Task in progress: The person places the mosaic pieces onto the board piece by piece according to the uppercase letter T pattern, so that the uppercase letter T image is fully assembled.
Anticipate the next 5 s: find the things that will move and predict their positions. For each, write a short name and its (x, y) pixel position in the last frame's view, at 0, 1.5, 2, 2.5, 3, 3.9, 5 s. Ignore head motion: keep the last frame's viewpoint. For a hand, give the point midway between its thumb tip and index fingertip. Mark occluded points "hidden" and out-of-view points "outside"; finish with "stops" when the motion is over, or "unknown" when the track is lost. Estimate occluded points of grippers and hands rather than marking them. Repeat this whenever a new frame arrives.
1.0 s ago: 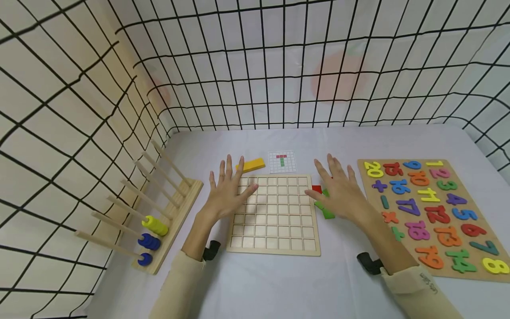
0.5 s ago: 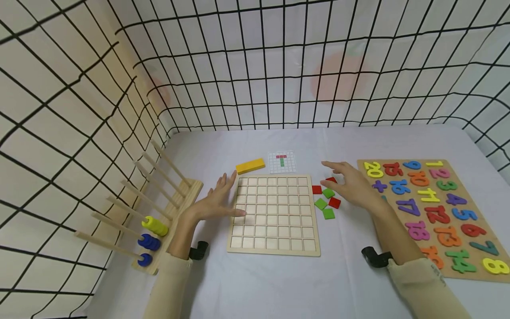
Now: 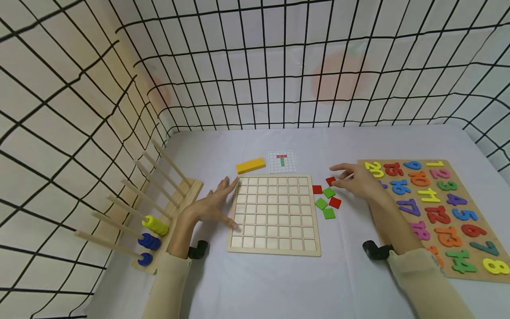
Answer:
red square mosaic tile: (331, 181) (331, 182) (333, 181) (316, 179) (286, 187) stops
right hand: (334, 176) (336, 181) (339, 181) (321, 180) (291, 189) (287, 191) (313, 181)

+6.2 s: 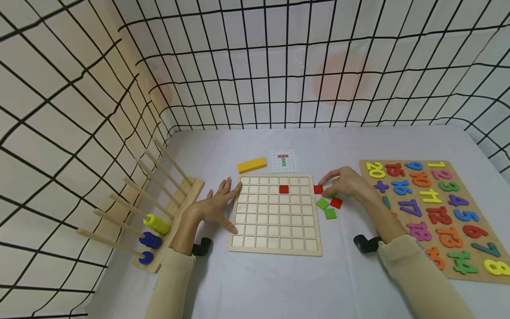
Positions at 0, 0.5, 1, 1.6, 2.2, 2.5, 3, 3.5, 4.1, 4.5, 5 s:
red square mosaic tile: (318, 189) (318, 189) (319, 187) (291, 184) (273, 189) stops
right hand: (324, 191) (323, 190) (323, 188) (297, 185) (279, 190) (278, 189) (279, 191) (279, 189) (300, 182) (321, 185) (336, 192)

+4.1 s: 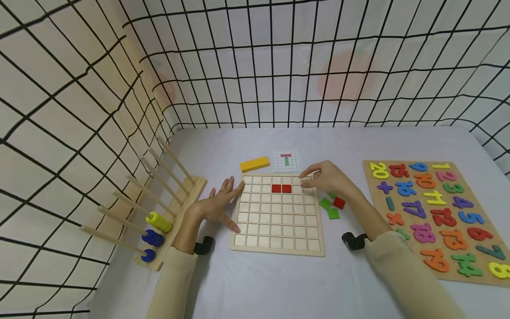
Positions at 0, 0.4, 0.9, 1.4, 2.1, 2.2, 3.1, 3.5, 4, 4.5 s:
red square mosaic tile: (339, 203) (339, 203) (339, 203) (339, 203) (340, 203) (341, 203) (340, 202) (323, 193) (282, 182) (263, 184)
right hand: (303, 182) (324, 185) (339, 192) (342, 202) (342, 204) (342, 203) (344, 202) (327, 193) (286, 185) (268, 186)

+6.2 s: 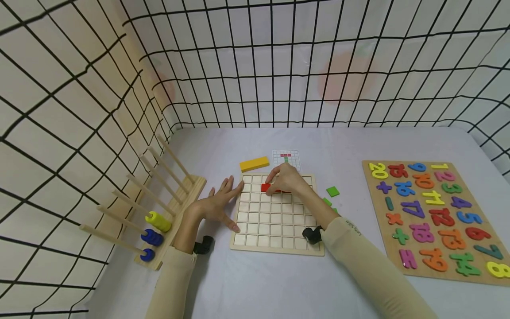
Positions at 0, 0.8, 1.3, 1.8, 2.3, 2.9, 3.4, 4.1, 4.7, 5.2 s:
green square mosaic tile: (333, 191) (333, 191) (333, 191) (333, 191) (332, 191) (333, 191) (330, 186) (287, 193) (276, 197) (276, 197)
right hand: (270, 190) (285, 176) (330, 182) (337, 188) (337, 191) (338, 191) (336, 187) (292, 195) (282, 198) (282, 200)

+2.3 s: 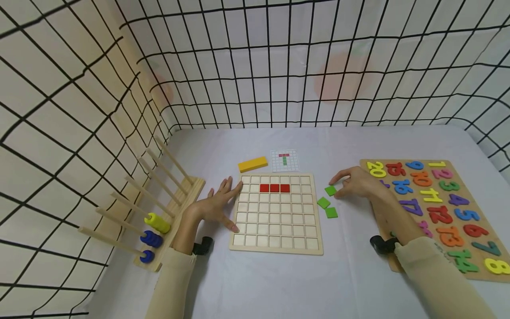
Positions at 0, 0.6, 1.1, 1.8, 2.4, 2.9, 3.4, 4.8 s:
green square mosaic tile: (331, 191) (331, 191) (328, 185) (286, 193) (275, 197) stops
right hand: (335, 190) (336, 191) (334, 187) (291, 195) (280, 198) (281, 200) (280, 199) (317, 187)

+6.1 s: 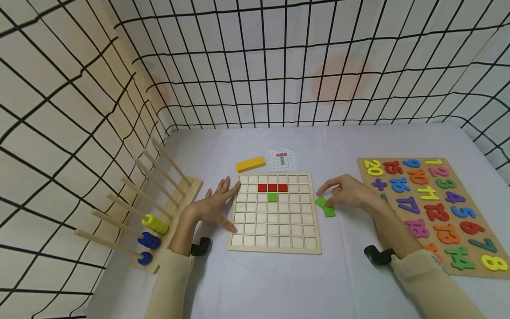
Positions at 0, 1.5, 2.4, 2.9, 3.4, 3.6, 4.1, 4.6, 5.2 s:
green square mosaic tile: (320, 202) (323, 198) (303, 191) (276, 201) (274, 206) stops
right hand: (324, 198) (329, 198) (310, 193) (283, 203) (280, 208) stops

